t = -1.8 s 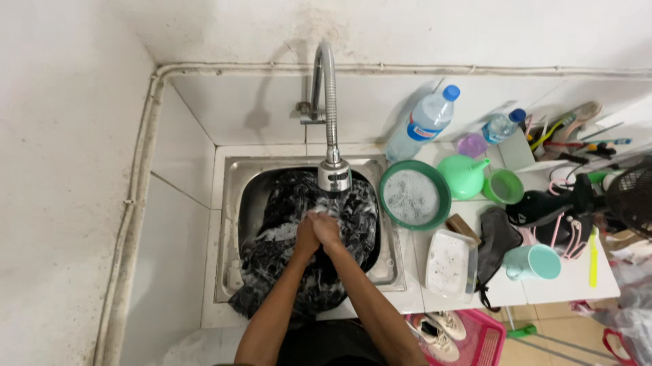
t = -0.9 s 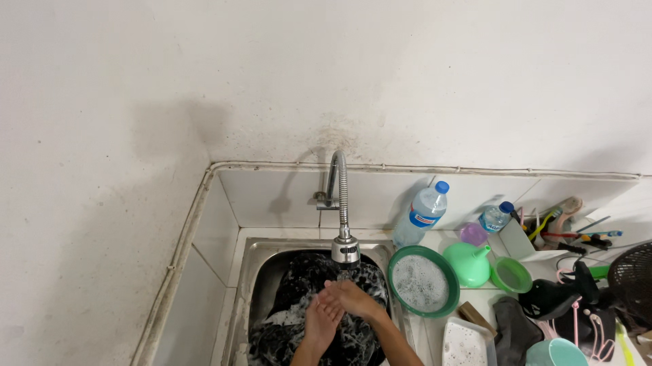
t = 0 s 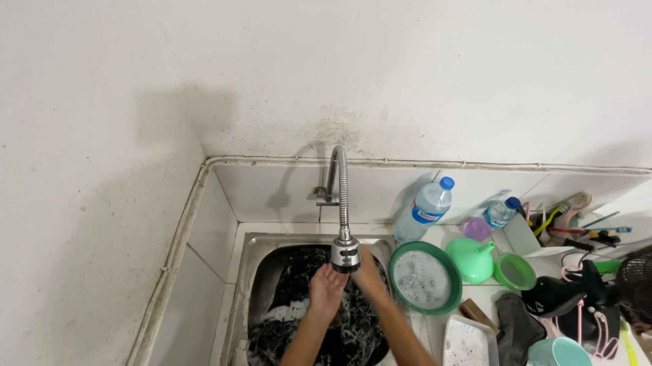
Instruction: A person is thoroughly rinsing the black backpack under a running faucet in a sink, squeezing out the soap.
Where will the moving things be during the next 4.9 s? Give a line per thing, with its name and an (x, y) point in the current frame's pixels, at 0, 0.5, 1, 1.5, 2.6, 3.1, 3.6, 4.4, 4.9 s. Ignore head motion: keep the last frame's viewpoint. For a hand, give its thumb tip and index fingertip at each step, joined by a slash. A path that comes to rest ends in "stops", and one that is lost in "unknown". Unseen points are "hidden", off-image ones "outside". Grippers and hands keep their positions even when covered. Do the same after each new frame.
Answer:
black backpack: (316, 313) (316, 313) (316, 313) (316, 313) (312, 317) (309, 318) (307, 318) (302, 322) (307, 320)
small wooden scrub brush: hidden hidden (334, 312) (334, 312) hidden (315, 300) (323, 298) (330, 324) (330, 326)
left hand: (327, 267)/(335, 264) (316, 278)/(330, 278) (341, 219)/(344, 210) (341, 271)/(345, 264) (343, 347)/(325, 321) (310, 338)/(297, 364) (291, 310)/(293, 305) (331, 297)/(339, 299) outside/(318, 357)
right hand: (343, 255)/(345, 263) (331, 273)/(327, 273) (346, 213)/(335, 208) (351, 254)/(345, 250) (325, 295)/(317, 301) (303, 318)/(312, 302) (322, 307)/(323, 287) (311, 308)/(316, 315) (318, 310)/(331, 310)

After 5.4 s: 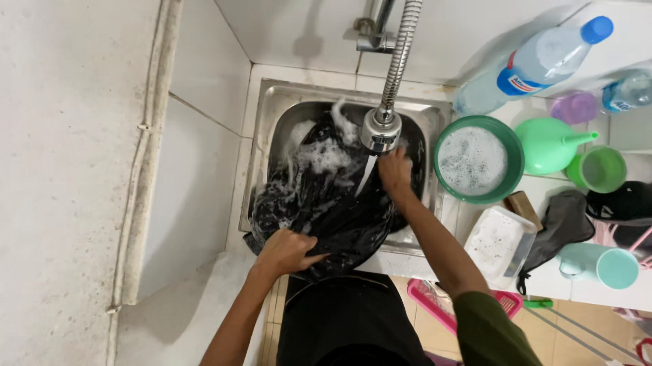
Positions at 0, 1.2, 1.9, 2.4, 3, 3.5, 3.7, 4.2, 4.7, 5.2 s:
black backpack: (324, 195) (337, 177) (336, 176) (337, 178) (339, 176) (331, 179) (317, 177) (341, 182) (380, 177) (321, 170)
small wooden scrub brush: hidden (320, 186) (349, 189) (355, 194) (327, 172) (354, 164) (365, 160) (391, 152) (425, 186) (356, 188)
left hand: (324, 262)/(306, 258) (290, 182)/(270, 157) (326, 184)/(325, 178) (338, 228)/(339, 210) (319, 152)/(303, 165) (299, 150)/(322, 142) (262, 146)/(289, 138) (326, 173)/(296, 168) (346, 136)/(343, 131) (347, 239)/(330, 189)
right hand: (384, 159)/(389, 155) (314, 194)/(312, 179) (346, 198)/(341, 185) (347, 196)/(350, 185) (320, 172)/(320, 163) (386, 164)/(388, 177) (351, 161)/(334, 171) (386, 144)/(388, 155) (425, 186)/(428, 180) (343, 193)/(353, 176)

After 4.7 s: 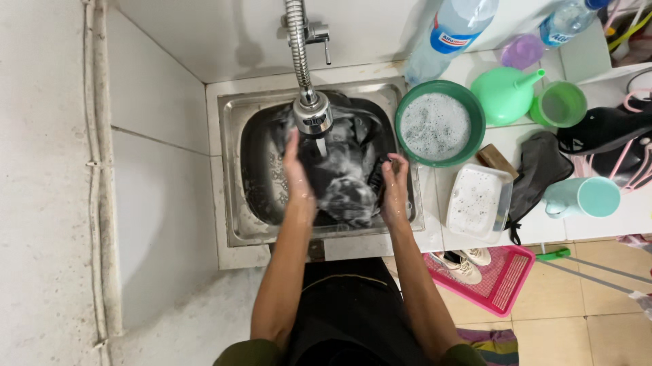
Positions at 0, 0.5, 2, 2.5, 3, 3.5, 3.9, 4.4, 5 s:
black backpack: (341, 168) (287, 175) (290, 181) (294, 158) (291, 167) (294, 173) (294, 170) stops
small wooden scrub brush: (388, 167) (325, 184) (347, 189) (365, 157) (263, 199) (273, 191) hidden hidden hidden
left hand: (297, 136)/(298, 133) (327, 235)/(302, 192) (267, 193)/(242, 214) (233, 169)/(224, 161) (242, 189)/(251, 196) (232, 210)/(247, 212) (236, 213)/(247, 215) (240, 208)/(255, 217) (243, 211)/(253, 214)
right hand: (387, 166)/(392, 160) (315, 192)/(321, 173) (320, 201)/(346, 197) (347, 174)/(360, 163) (267, 219)/(265, 192) (273, 189)/(274, 181) (336, 175)/(336, 162) (347, 179)/(337, 170) (359, 161)/(357, 164)

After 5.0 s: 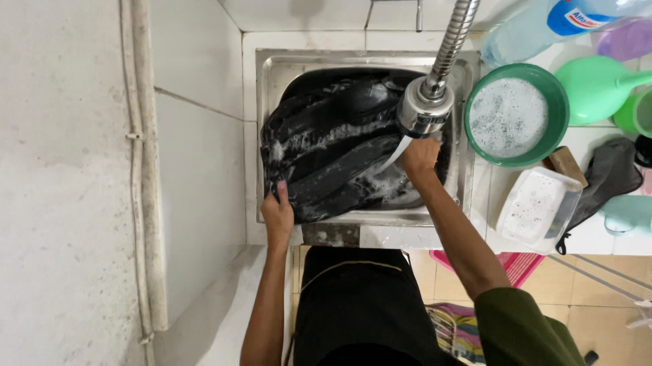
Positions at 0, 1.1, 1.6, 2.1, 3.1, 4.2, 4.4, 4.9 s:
black backpack: (341, 144) (345, 150) (348, 152) (348, 156) (348, 156) (363, 153) (368, 152) (359, 158)
small wooden scrub brush: hidden (356, 116) (353, 120) (337, 170) (384, 152) hidden hidden hidden
left hand: (278, 187)/(285, 189) (296, 171)/(292, 192) (300, 174)/(283, 174) (330, 192)/(310, 164) (351, 159)/(348, 155) (344, 158)/(335, 139) (368, 151)/(328, 122) (348, 179)/(342, 167)
right hand: (409, 144)/(406, 148) (352, 122)/(359, 112) (354, 116)/(356, 110) (345, 160)/(347, 156) (372, 149)/(373, 133) (386, 157)/(387, 141) (400, 144)/(408, 137) (364, 197)/(386, 159)

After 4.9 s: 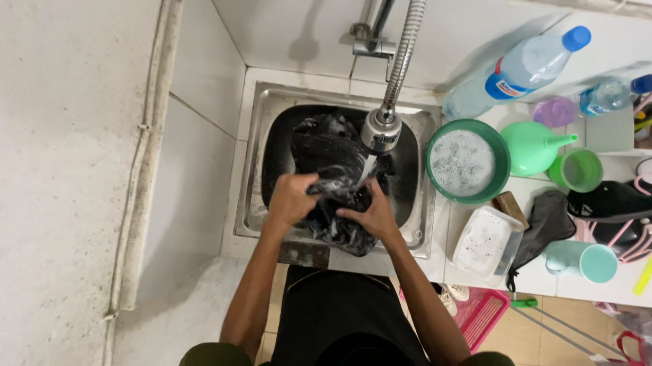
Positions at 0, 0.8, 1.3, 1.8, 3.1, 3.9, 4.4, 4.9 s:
black backpack: (336, 181) (325, 169) (338, 175) (337, 172) (325, 171) (326, 173) (317, 164) (330, 148)
left hand: (324, 198)/(320, 186) (351, 217)/(345, 213) (340, 168)/(322, 150) (325, 178)/(312, 161) (372, 194)/(366, 201) (317, 147)/(320, 158) (327, 178)/(313, 202) (286, 121)/(298, 145)
right hand: (336, 215)/(359, 184) (329, 159)/(333, 155) (372, 167)/(372, 174) (320, 176)/(340, 171) (375, 189)/(372, 197) (371, 192)/(369, 197) (347, 197)/(346, 205) (338, 206)/(336, 214)

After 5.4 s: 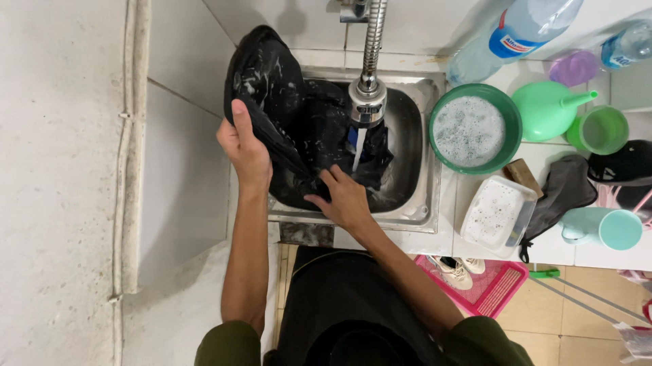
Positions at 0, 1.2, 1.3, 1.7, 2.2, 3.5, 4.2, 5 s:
black backpack: (304, 122) (321, 155) (316, 152) (320, 146) (325, 167) (314, 177) stops
left hand: (228, 116)/(248, 145) (324, 162)/(307, 159) (323, 152)/(308, 136) (307, 172)/(292, 159) (315, 164)/(319, 171) (344, 180)/(336, 169) (364, 168)/(355, 162) (366, 152)/(355, 142)
right hand: (312, 204)/(325, 190) (341, 186)/(343, 172) (346, 181)/(351, 165) (353, 186)/(353, 184) (375, 167)/(369, 164) (330, 219)/(326, 204) (362, 177)/(370, 177) (361, 176)/(365, 178)

